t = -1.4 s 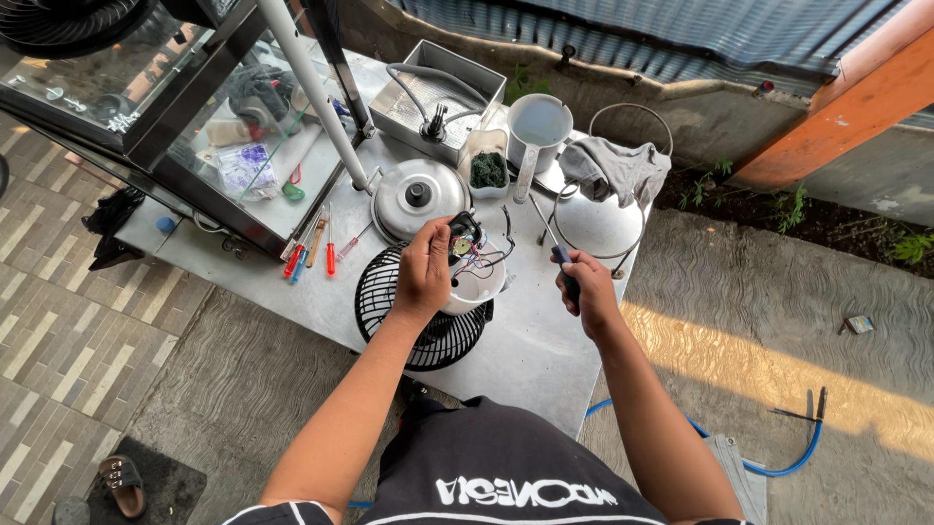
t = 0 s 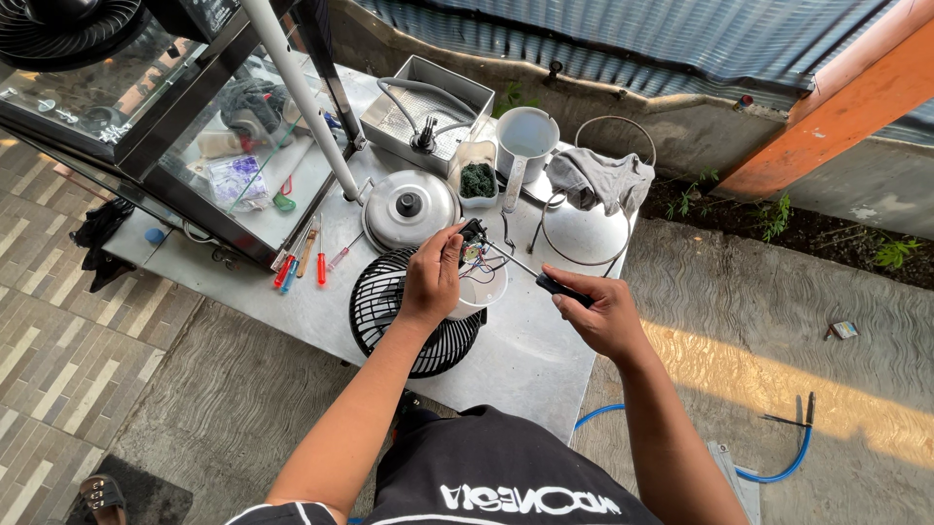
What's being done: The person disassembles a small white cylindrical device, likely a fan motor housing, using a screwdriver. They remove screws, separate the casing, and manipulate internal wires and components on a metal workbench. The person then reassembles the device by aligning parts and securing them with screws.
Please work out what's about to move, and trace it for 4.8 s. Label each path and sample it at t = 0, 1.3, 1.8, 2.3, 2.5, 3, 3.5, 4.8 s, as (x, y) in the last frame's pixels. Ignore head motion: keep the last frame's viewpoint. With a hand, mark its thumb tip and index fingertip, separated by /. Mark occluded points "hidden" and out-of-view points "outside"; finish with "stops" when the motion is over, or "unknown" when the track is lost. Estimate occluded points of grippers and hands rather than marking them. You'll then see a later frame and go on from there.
dark blue-handled screwdriver: (541, 280) (539, 285) (536, 292) (534, 297) (535, 291) (535, 291) (533, 298) (499, 303)
black fan control panel with circuit board and wires: (470, 241) (466, 246) (464, 251) (469, 254) (470, 251) (465, 257) (460, 261) (428, 255)
left hand: (457, 236)/(462, 226) (472, 252)/(471, 226) (471, 258)/(471, 230) (477, 258)/(478, 230) (478, 256)/(477, 228) (487, 287)/(468, 233) (478, 276)/(468, 234) (443, 273)/(441, 233)
right hand: (555, 300)/(544, 269) (550, 314)/(535, 289) (549, 315)/(549, 268) (541, 304)/(527, 289) (546, 305)/(536, 282) (564, 297)/(547, 282) (553, 308)/(547, 285) (524, 312)/(507, 303)

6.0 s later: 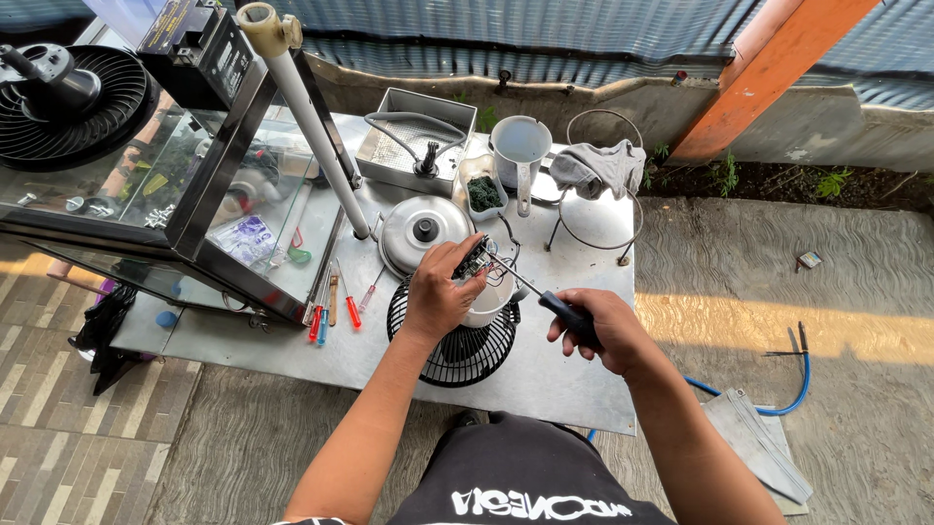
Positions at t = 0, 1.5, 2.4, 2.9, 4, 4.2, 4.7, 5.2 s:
dark blue-handled screwdriver: (543, 298) (537, 290) (540, 290) (540, 287) stops
right hand: (570, 290)/(548, 302) (542, 311)/(544, 271) (565, 290)/(552, 277) (549, 307)/(553, 271) (557, 291)/(550, 271) (546, 301)/(553, 267) (544, 303)/(549, 274) (556, 294)/(553, 275)

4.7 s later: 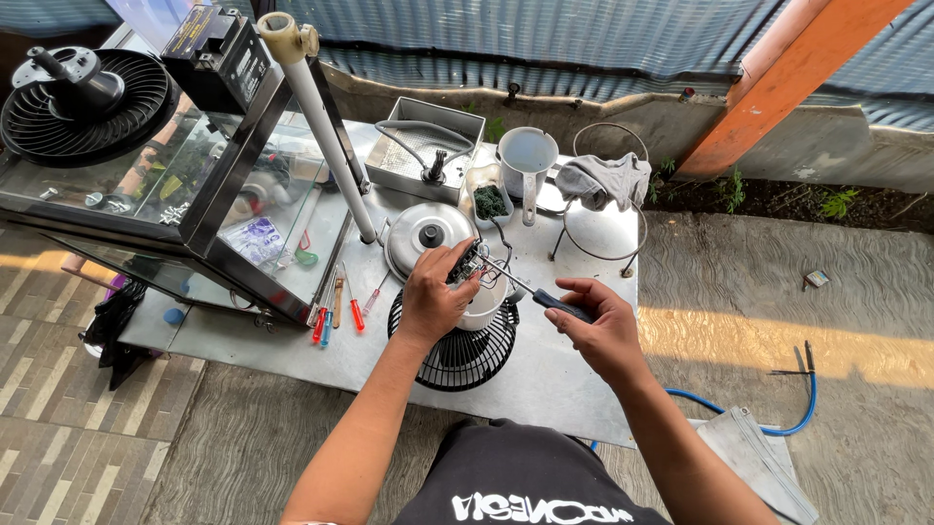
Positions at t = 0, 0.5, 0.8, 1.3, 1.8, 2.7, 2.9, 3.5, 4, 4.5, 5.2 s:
right hand: (551, 314)/(556, 284) (563, 305)/(559, 286) (574, 299)/(556, 287) (549, 313)/(559, 282) (556, 311)/(558, 286) (548, 312)/(564, 280) (563, 305)/(565, 282) (552, 312)/(564, 281) (546, 319)/(559, 286) (562, 302)/(555, 286) (570, 298)/(562, 282)

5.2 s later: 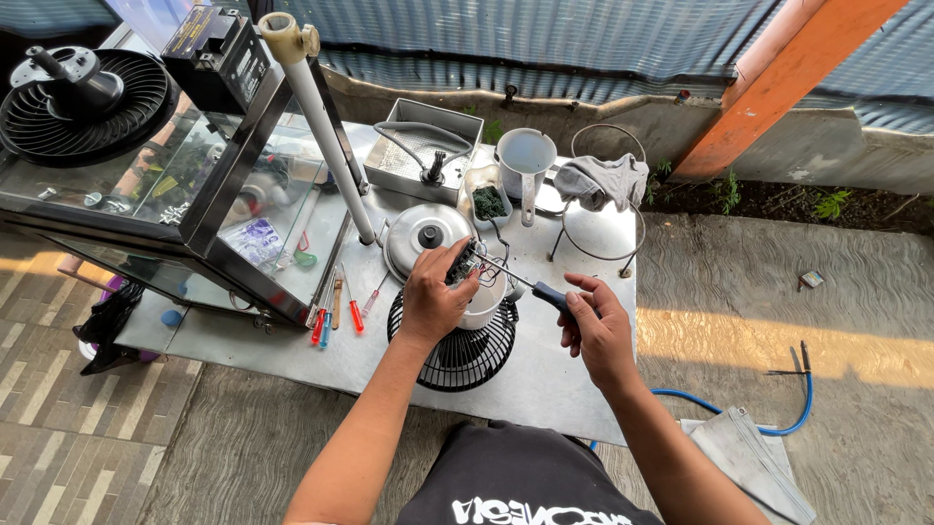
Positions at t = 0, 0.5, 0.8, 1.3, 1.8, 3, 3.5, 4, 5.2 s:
dark blue-handled screwdriver: (534, 289) (532, 290) (533, 290) (530, 294) (530, 298) (531, 299) (529, 305) (534, 307) (535, 313)
right hand: (572, 296)/(563, 281) (577, 293)/(557, 287) (549, 316)/(557, 284) (560, 305)/(556, 286) (560, 307)/(551, 293) (552, 316)/(557, 296) (560, 315)/(548, 296) (547, 332)/(559, 300) (542, 333)/(546, 316)

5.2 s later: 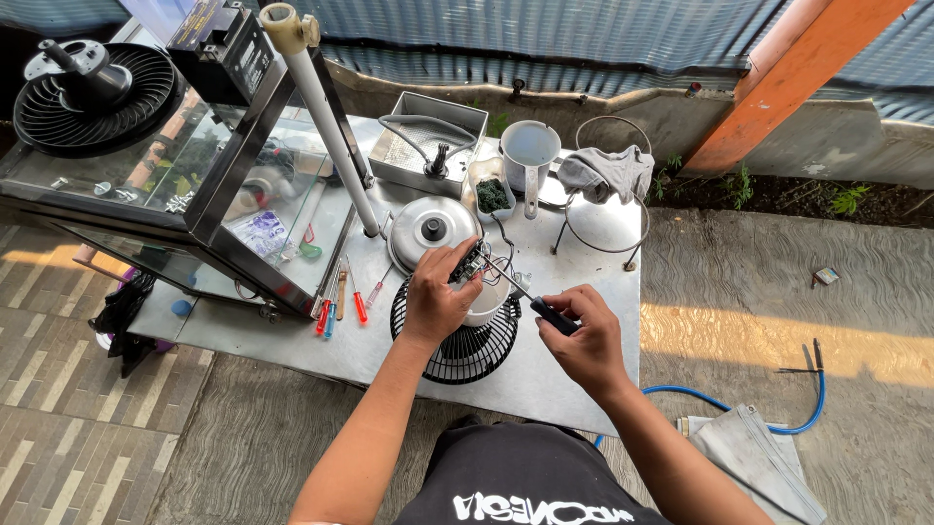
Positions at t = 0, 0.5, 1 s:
dark blue-handled screwdriver: (534, 302) (539, 302) (555, 305)
right hand: (541, 322)/(545, 305) (545, 320)/(551, 301) (567, 323)/(563, 307)

